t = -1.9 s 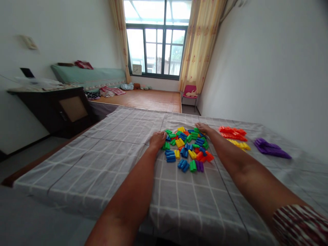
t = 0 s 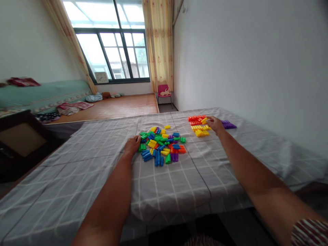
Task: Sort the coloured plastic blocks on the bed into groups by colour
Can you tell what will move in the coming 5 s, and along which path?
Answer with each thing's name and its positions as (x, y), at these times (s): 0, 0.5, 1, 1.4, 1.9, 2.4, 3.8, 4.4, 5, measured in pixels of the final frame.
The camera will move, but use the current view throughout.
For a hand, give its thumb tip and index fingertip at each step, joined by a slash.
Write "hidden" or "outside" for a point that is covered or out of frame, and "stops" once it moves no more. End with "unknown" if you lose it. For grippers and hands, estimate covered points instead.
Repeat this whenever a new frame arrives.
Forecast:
yellow plastic block: (204, 121) (212, 130) (211, 131) (211, 132) (211, 132) (211, 132) hidden hidden hidden
orange plastic block: (182, 149) (182, 149) (182, 149) (183, 149) (183, 142) (181, 138) (185, 133) (197, 120) hidden
left hand: (140, 137)/(141, 140) (140, 137)/(140, 138) (140, 138)/(141, 138) (141, 138)/(141, 138) (141, 138)/(142, 138) (158, 135)/(161, 132) (142, 134)/(145, 133) stops
right hand: (204, 121)/(204, 118) (211, 130)/(213, 131) (204, 125)/(203, 126) (183, 149)/(182, 146) (182, 147)/(179, 143) (181, 141)/(177, 136) (188, 134)/(186, 132) (195, 123)/(196, 121) (175, 132)/(173, 131)

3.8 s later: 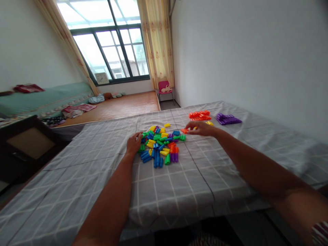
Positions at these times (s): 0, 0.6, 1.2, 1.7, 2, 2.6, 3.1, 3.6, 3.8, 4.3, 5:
orange plastic block: (184, 131) (199, 116) hidden hidden hidden hidden hidden hidden hidden hidden hidden
orange plastic block: (172, 146) (172, 146) (172, 146) (172, 146) (173, 147) (182, 143) (182, 143) (182, 142) (183, 142) (181, 144) (191, 118)
right hand: (188, 133)/(186, 129) (196, 119)/(197, 117) (175, 130)/(173, 130) (163, 138)/(161, 138) (174, 146)/(168, 147) (181, 137)/(189, 141) (186, 146)/(178, 145) (185, 147)/(180, 143) (184, 146)/(181, 141) (183, 147)/(181, 144) (192, 121)/(191, 119)

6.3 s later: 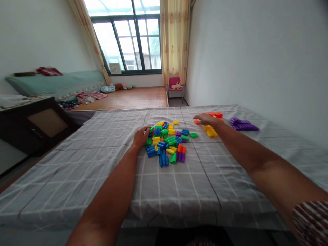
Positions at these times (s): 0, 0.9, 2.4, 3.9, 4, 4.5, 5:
orange plastic block: (197, 122) (197, 118) (205, 114) hidden hidden hidden hidden
orange plastic block: hidden hidden hidden (177, 129) (184, 126) (227, 109) hidden
right hand: (200, 123)/(194, 120) (204, 117)/(201, 116) (203, 115)/(203, 115) (179, 132)/(177, 130) (184, 129)/(183, 127) (219, 114)/(221, 111) unknown

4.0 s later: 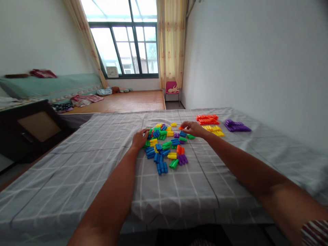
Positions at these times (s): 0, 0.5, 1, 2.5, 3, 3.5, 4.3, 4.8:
orange plastic block: (182, 128) (221, 112) hidden (218, 122) stops
right hand: (183, 131)/(182, 129) (215, 116)/(216, 113) unknown

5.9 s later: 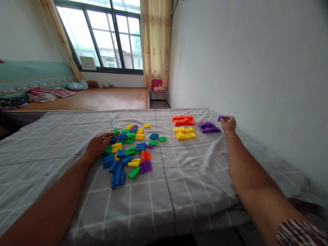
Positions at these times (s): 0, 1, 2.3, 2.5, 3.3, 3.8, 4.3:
purple plastic block: (149, 146) (149, 146) (218, 124) (217, 127) hidden hidden hidden
purple plastic block: (146, 166) (146, 166) (146, 166) (146, 166) (147, 169) (169, 155) hidden
right hand: (220, 119)/(222, 117) (187, 120)/(185, 119) (219, 124)/(220, 124) (217, 123)/(219, 122) (146, 167)/(142, 167) (169, 153)/(169, 147) unknown

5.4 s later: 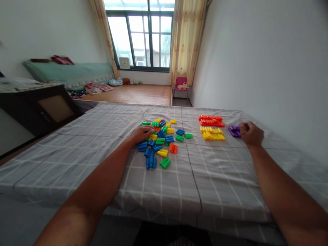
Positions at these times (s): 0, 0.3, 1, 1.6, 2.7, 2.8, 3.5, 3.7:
left hand: (154, 130)/(156, 132) (148, 126)/(150, 129) (149, 126)/(151, 129) (148, 126)/(149, 130) stops
right hand: (241, 124)/(242, 124) (224, 124)/(225, 124) unknown

